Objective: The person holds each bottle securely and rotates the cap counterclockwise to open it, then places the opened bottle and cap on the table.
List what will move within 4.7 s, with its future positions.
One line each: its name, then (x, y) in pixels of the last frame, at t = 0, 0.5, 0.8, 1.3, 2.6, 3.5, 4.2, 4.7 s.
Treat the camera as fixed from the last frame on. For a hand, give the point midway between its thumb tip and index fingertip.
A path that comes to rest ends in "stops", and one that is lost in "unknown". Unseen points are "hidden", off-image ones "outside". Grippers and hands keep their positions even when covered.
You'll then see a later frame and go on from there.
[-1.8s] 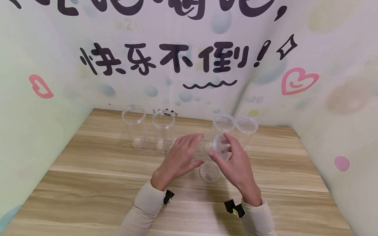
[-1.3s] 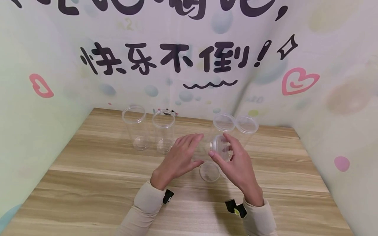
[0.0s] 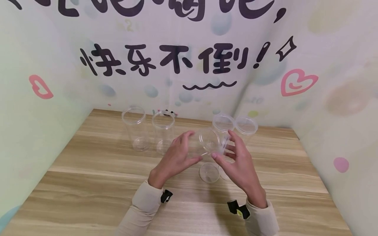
clear plastic jar: (199, 144) (199, 140) (199, 138) (197, 136) (190, 132) stops
clear plastic screw lid: (224, 146) (227, 150) (230, 152) (234, 155) (240, 159) (241, 160) (242, 161) (245, 161)
left hand: (197, 145) (197, 141) (197, 139) (195, 136) (185, 134) (199, 156) (212, 143) (215, 139)
right hand: (220, 143) (221, 149) (225, 150) (230, 153) (237, 156) (237, 158) (239, 159) (241, 160)

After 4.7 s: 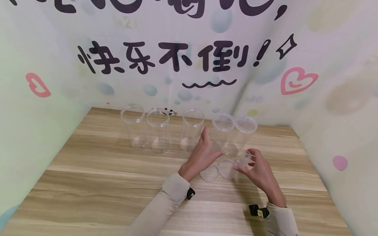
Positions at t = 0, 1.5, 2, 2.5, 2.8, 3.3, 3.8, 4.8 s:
clear plastic screw lid: (245, 159) (246, 161) (246, 165) (244, 166) (244, 166) (244, 167) (244, 168) hidden
clear plastic jar: (218, 135) (220, 136) (222, 135) (222, 138) (219, 140) (213, 142) (210, 142) (207, 148)
clear plastic screw lid: (223, 122) (226, 123) (229, 124) (231, 125) (228, 128) (224, 130) (221, 131) (226, 147)
left hand: (215, 138) (220, 133) (222, 133) (220, 137) (217, 141) (212, 143) (209, 142) (208, 151)
right hand: (241, 158) (244, 159) (244, 162) (243, 166) (243, 166) (243, 166) (244, 146) (222, 143)

